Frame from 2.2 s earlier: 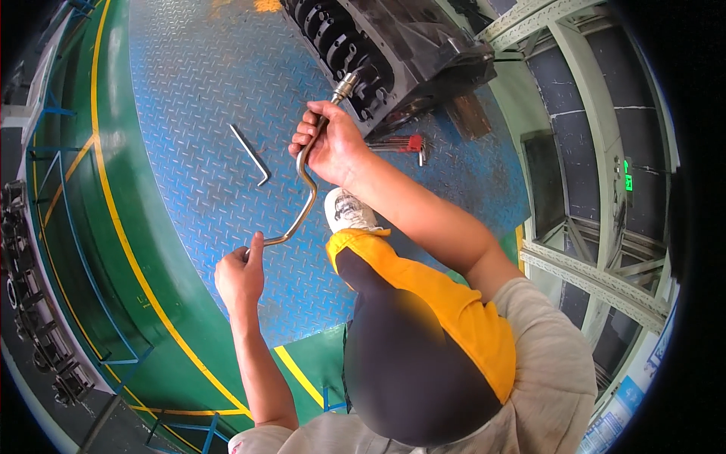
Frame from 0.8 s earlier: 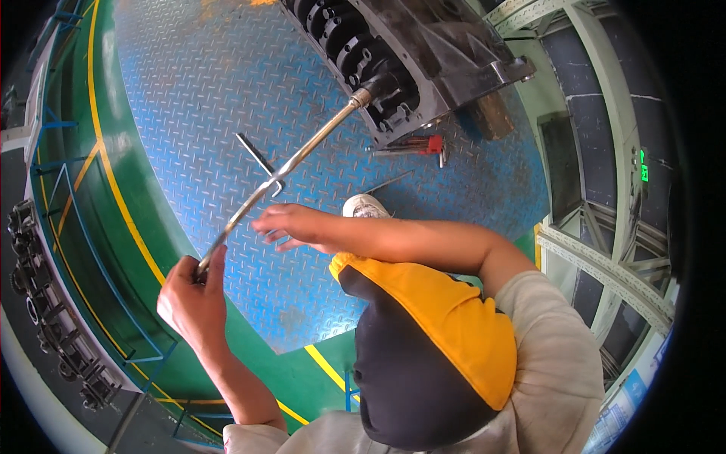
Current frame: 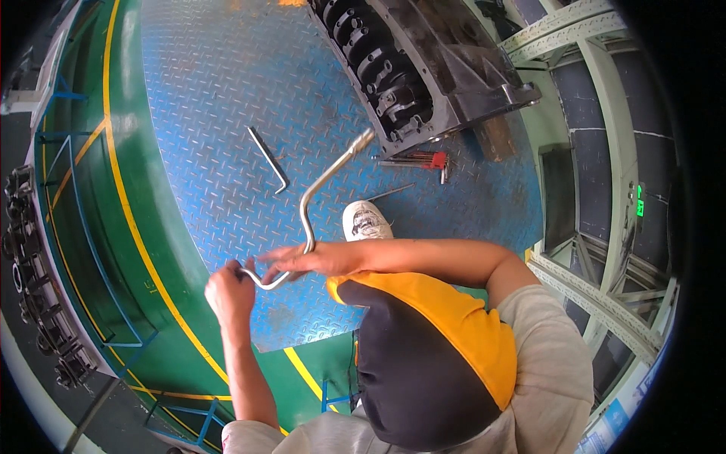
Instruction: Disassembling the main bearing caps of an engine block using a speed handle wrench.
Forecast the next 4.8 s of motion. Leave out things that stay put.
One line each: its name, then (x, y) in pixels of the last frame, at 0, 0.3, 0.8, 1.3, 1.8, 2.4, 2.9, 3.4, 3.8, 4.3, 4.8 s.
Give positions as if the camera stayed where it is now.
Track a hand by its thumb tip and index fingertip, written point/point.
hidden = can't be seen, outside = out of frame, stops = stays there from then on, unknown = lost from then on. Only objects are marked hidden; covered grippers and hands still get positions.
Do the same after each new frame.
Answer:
chrome speed handle wrench: (305, 216) (339, 230) (473, 239) (515, 383) (484, 426) (567, 383) (630, 313) (664, 228) (636, 137) (571, 11) outside
chrome socket: (366, 137) (386, 137) (575, 155) (593, 371) outside (578, 401) hidden hidden hidden hidden outside
left hand: (249, 260)/(240, 276) (312, 285)/(300, 295) (391, 268)/(388, 270) (472, 310)/(452, 312) (467, 379)/(472, 374) (568, 366)/(557, 367) (633, 307)/(625, 313) (663, 210)/(656, 219) (633, 115)/(633, 136) outside/(567, 10) outside
right hand: (275, 263)/(257, 274) (325, 308)/(314, 311) (460, 349)/(438, 330) outside outside (589, 398)/(573, 402) (647, 335)/(637, 337) unknown

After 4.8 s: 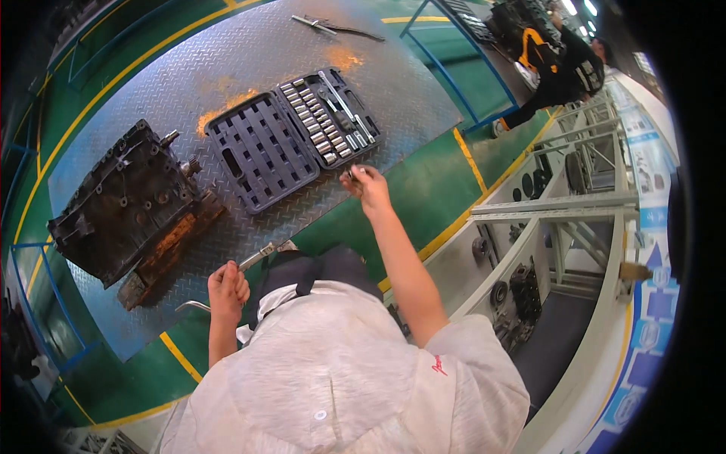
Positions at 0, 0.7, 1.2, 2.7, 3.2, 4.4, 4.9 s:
chrome speed handle wrench: (223, 286) (284, 273) (290, 258) (277, 272) (271, 297) (221, 359) (237, 345)
chrome socket: (353, 174) (302, 94) (306, 90) hidden hidden hidden hidden
chrome socket: hidden hidden hidden (340, 86) (317, 115) (332, 125) hidden
left hand: (230, 259)/(232, 283) (259, 257)/(280, 284) (266, 244)/(290, 269) (251, 260)/(278, 275) (244, 290)/(272, 302) (203, 346)/(218, 362) (223, 338)/(237, 352)
right hand: (355, 167)/(355, 170) (294, 97)/(302, 97) (303, 94)/(307, 91) (348, 80)/(341, 84) (318, 106)/(319, 107) (330, 121)/(337, 123) (321, 122)/(328, 121)

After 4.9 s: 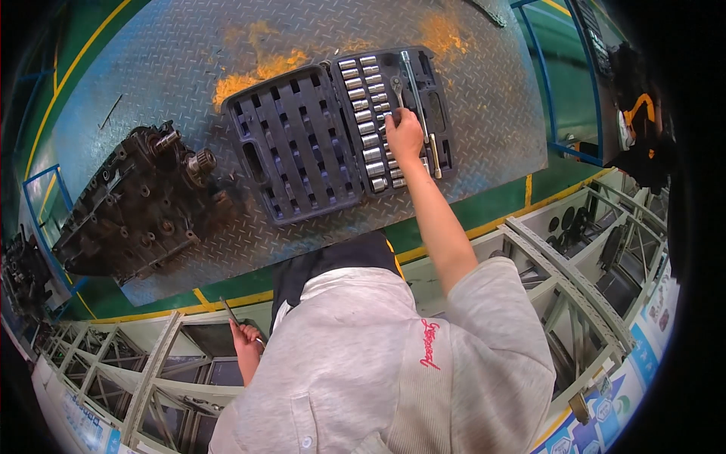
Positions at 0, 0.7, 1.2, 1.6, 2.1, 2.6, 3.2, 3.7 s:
chrome speed handle wrench: (240, 328) (236, 317) (240, 315) (234, 316) (202, 321) (185, 308) (181, 305) (177, 302)
chrome socket: hidden (389, 116) (390, 141) (388, 135) (148, 171) (63, 187) (88, 187) (90, 190)
left hand: (229, 320)/(239, 334) (220, 302)/(232, 319) (226, 299)/(236, 318) (217, 301)/(229, 317) (183, 313)/(198, 321) (173, 300)/(184, 310) (179, 300)/(182, 308) (183, 301)/(188, 307)
right hand: (384, 118)/(393, 117) (384, 113)/(396, 114) (410, 137)/(393, 134) (400, 133)/(393, 115) (146, 178)/(147, 158) (58, 190)/(64, 177) (84, 188)/(90, 181) (82, 192)/(93, 179)

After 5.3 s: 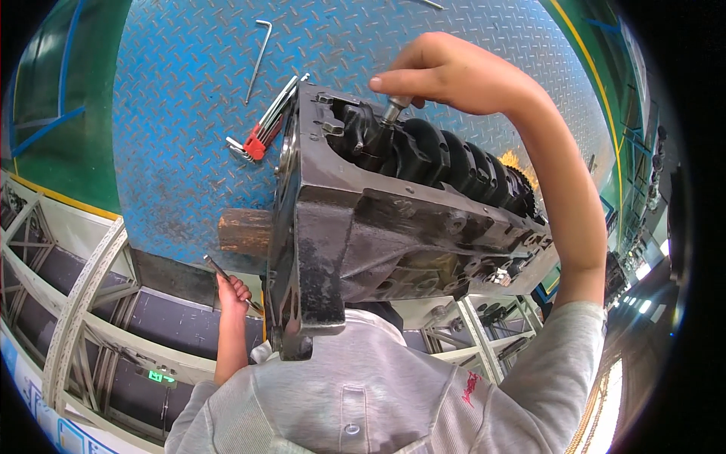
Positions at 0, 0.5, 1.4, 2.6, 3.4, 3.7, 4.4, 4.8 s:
chrome speed handle wrench: (231, 284) (234, 284) (192, 341) outside outside (329, 449) hidden outside
chrome socket: (396, 107) (470, 144) outside outside (446, 441) (454, 416) (563, 437) (443, 67)
left hand: (217, 269)/(229, 285) (218, 267)/(231, 280) (162, 326)/(188, 335) outside/(311, 447) outside (421, 449)/(381, 443) unknown
right hand: (374, 80)/(420, 92) (494, 153)/(445, 114) outside outside (445, 447)/(449, 435) (455, 425)/(455, 402) unknown

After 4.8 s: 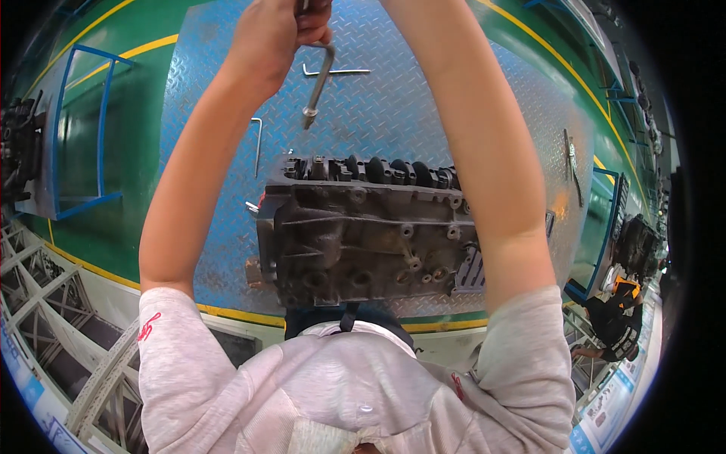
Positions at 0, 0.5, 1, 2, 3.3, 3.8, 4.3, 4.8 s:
chrome speed handle wrench: (327, 48) (327, 62) (327, 59) (328, 77) hidden hidden hidden (396, 442)
chrome socket: (307, 120) (324, 150) (322, 149) (321, 168) hidden hidden hidden hidden
left hand: outside outside/(307, 11) outside/(306, 8) outside/(318, 6) unknown

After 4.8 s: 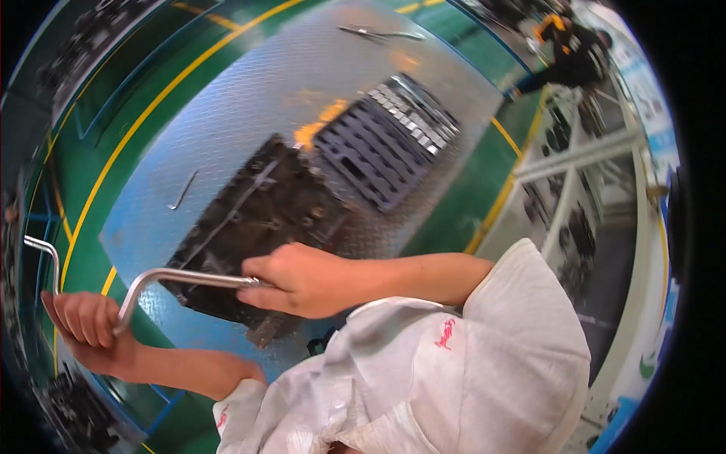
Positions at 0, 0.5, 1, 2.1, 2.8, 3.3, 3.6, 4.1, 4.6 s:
chrome speed handle wrench: (142, 280) (449, 240) (501, 184) (504, 203) (480, 232) (482, 227) stops
left hand: (43, 289)/(70, 329) (333, 263)/(351, 349) (498, 164)/(496, 211) (478, 158)/(477, 176) (463, 211)/(468, 229) (467, 206)/(469, 222) stops
right hand: (242, 295)/(257, 285) (490, 266)/(483, 261) (510, 188)/(505, 192) (480, 109)/(479, 109) (395, 115)/(402, 120) (395, 121)/(400, 121) (395, 121)/(399, 124) (397, 120)/(398, 113) (390, 120)/(396, 119)

